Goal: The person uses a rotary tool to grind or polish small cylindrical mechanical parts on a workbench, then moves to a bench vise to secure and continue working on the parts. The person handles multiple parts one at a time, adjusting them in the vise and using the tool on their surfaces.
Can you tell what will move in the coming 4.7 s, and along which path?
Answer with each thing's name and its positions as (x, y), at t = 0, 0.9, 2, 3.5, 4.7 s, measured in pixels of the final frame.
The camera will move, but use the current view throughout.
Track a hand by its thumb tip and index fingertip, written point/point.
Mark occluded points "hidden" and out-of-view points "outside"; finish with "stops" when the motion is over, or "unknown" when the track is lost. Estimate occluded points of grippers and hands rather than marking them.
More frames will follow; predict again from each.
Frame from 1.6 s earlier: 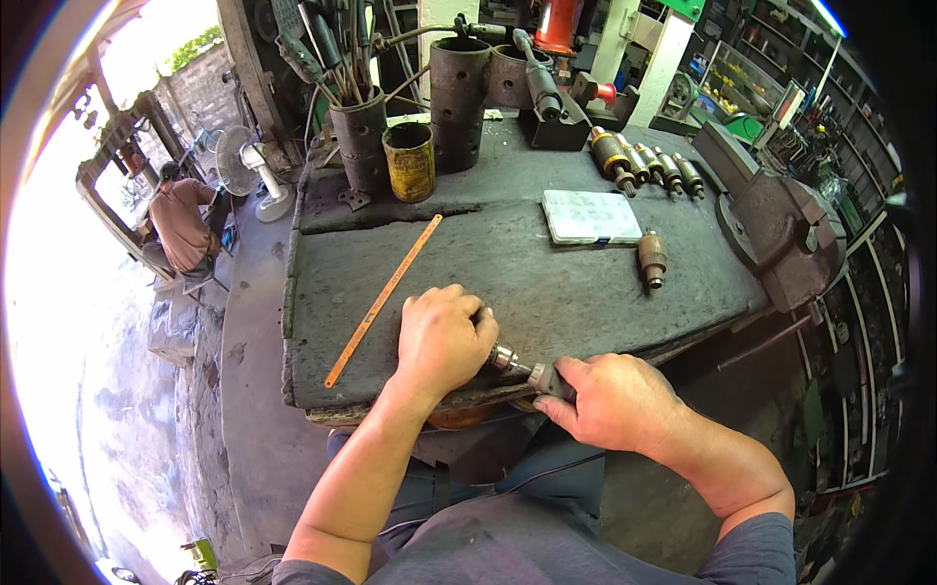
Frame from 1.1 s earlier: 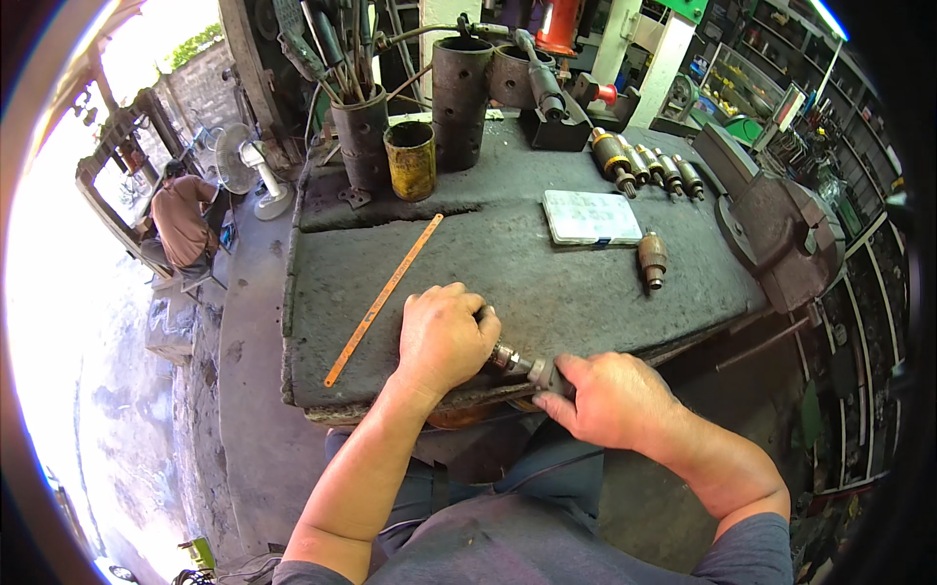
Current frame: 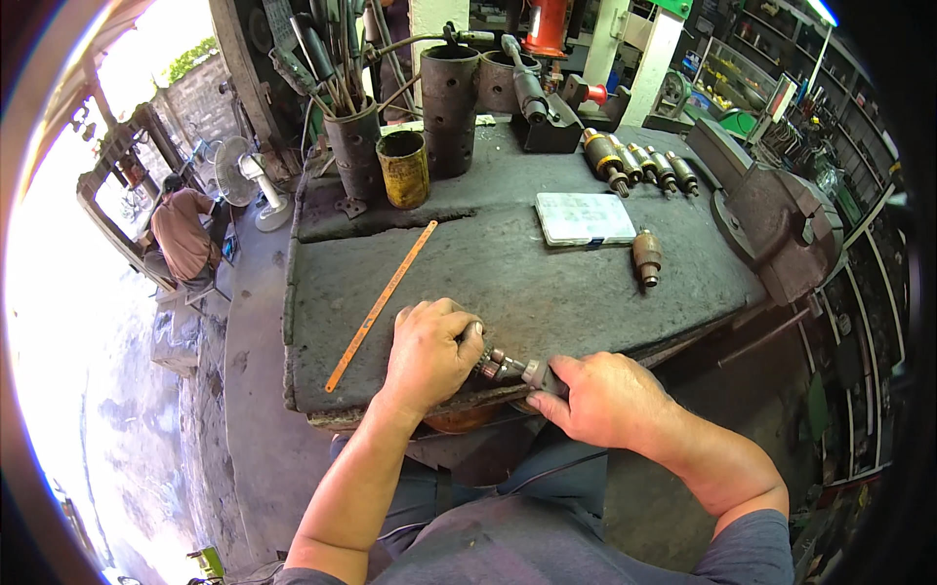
gray handheld rotary tool: (552, 380) (550, 387) (567, 371) (582, 481) (381, 365)
steel cylindrical motor armature: (474, 355) (472, 352) (474, 341) (460, 366) (479, 322)
left hand: (474, 329)/(475, 329) (473, 329)/(475, 330) (481, 337)/(462, 315) (479, 384)/(453, 334) (408, 416)/(357, 357)
right hand: (533, 403)/(567, 387) (535, 407)/(569, 391) (548, 386)/(577, 377) (567, 494)/(566, 468) (501, 466)/(502, 395)

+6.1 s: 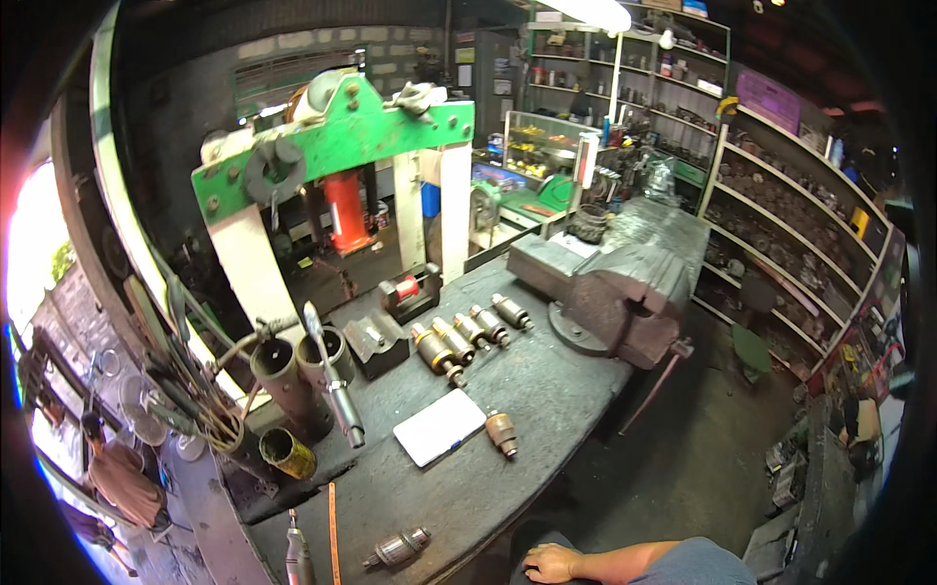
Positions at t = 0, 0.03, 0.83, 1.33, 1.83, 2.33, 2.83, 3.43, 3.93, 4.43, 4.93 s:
left hand: outside outside outside outside outside outside (449, 437)/(429, 428) (423, 425)/(405, 425) (432, 435)/(411, 436) (440, 431)/(419, 430) (435, 415)/(416, 412)
right hand: (527, 573)/(523, 566) (527, 575)/(524, 568) (614, 513)/(614, 511) (624, 544)/(625, 537) (628, 505)/(612, 490) (702, 384)/(687, 370) (688, 315)/(677, 300) (537, 144)/(517, 118) (361, 109)/(366, 111) (369, 143)/(367, 144) (499, 102)/(489, 91)

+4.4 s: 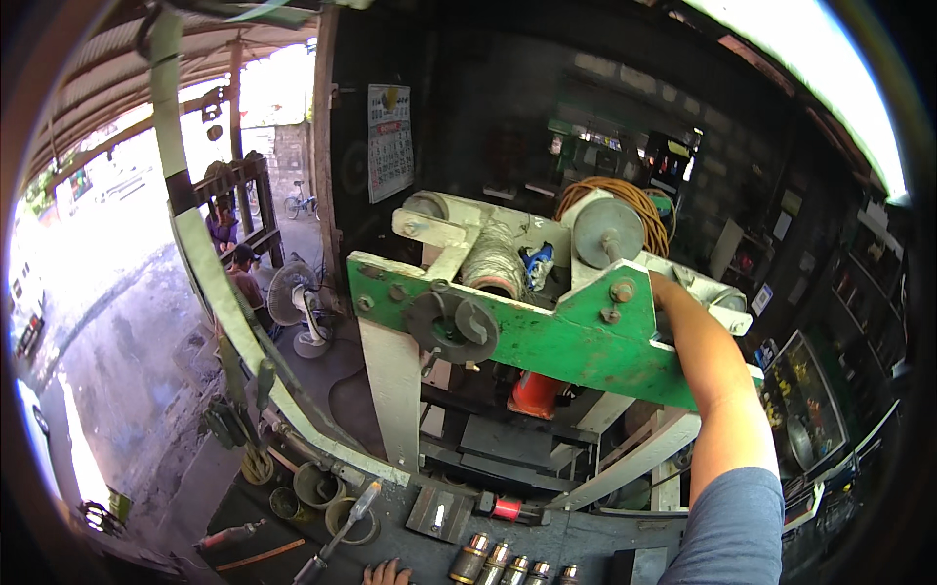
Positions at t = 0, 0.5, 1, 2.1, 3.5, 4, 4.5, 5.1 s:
left hand: outside/(406, 570) (423, 580)/(417, 564) outside/(285, 573) unknown
right hand: (641, 289)/(640, 287) (768, 465)/(775, 439) unknown

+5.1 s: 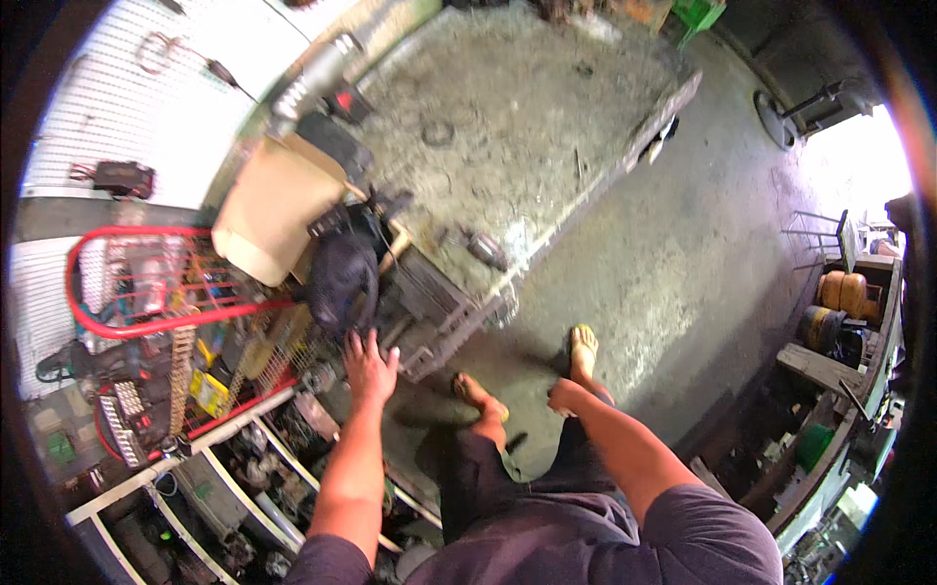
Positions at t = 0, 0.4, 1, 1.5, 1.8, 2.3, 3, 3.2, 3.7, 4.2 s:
green swivel chair with black backrest: (503, 495) (516, 494) (490, 476) (534, 449) (531, 436) hidden hidden hidden hidden hidden
left hand: (394, 351)/(372, 329) (373, 356)/(357, 339) (349, 360)/(323, 351) (372, 362)/(358, 350) (384, 356)/(371, 343) (400, 348)/(373, 338) (453, 459)/(449, 454) (464, 464)/(460, 457) (469, 473)/(465, 465) (370, 339)/(347, 336)
right hand: (559, 404)/(552, 398) (534, 448)/(535, 444) (578, 346)/(570, 353) (451, 387)/(452, 388) (425, 384)/(417, 386) (487, 372)/(486, 354) (609, 345)/(612, 340) (604, 343)/(607, 339) (615, 343)/(622, 341) (515, 217)/(540, 193)

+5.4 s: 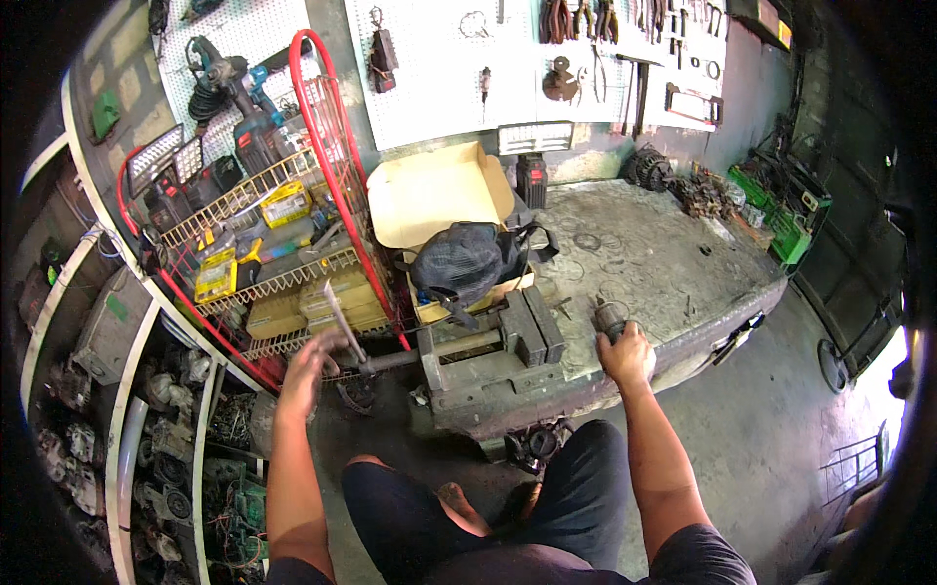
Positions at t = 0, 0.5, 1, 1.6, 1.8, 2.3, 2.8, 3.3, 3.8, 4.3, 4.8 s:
bench vise screw handle: (348, 329) (365, 398) (370, 384) (372, 401) (331, 322) (321, 332) (313, 365) (347, 400) (352, 414) (334, 372) (350, 319)
left hand: (322, 360)/(342, 349) (371, 436)/(389, 418) (390, 416)/(389, 406) (348, 440)/(361, 415) (305, 370)/(305, 332) (288, 386)/(288, 345) (288, 380)/(291, 355) (318, 425)/(323, 394) (328, 401)/(337, 377) (325, 377)/(324, 352) (318, 388)/(321, 352)

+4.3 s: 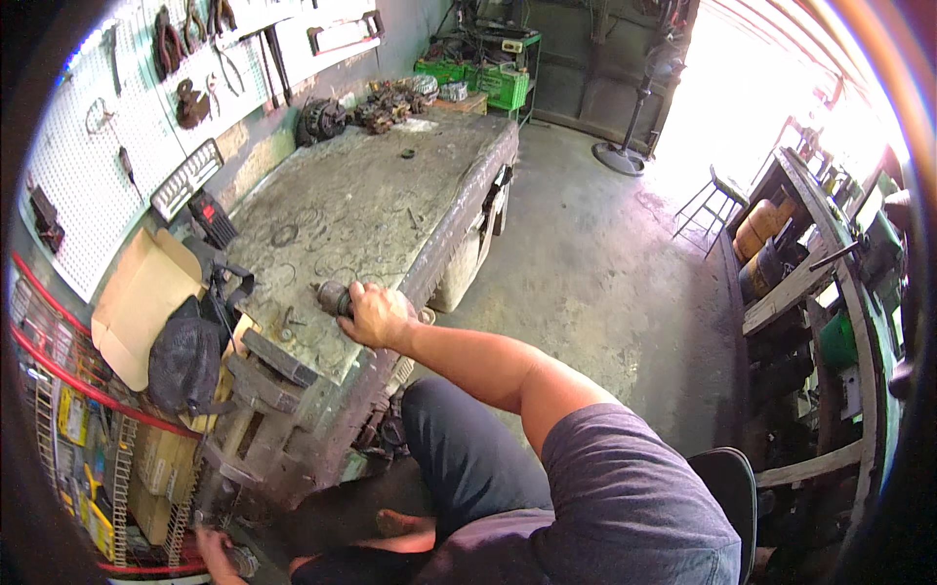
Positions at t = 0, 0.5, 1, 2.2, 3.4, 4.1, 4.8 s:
steel cylindrical motor armature: (337, 298) (346, 299) (357, 283) (340, 299) (340, 293) (348, 293) (289, 372)
bench vise screw handle: (208, 526) (171, 483) (219, 548) (242, 535) (210, 565) (216, 546) (195, 542)
left hand: (215, 529)/(198, 509) (216, 547)/(191, 516) (213, 547)/(222, 508) (207, 549)/(178, 520) (204, 578)/(204, 529) (203, 564)/(207, 527) (207, 576)/(185, 532)
right hand: (342, 321)/(361, 296) (352, 321)/(369, 297) (364, 300)/(375, 273) (343, 321)/(362, 296) (340, 316)/(362, 292) (349, 314)/(372, 295) (286, 400)/(326, 383)

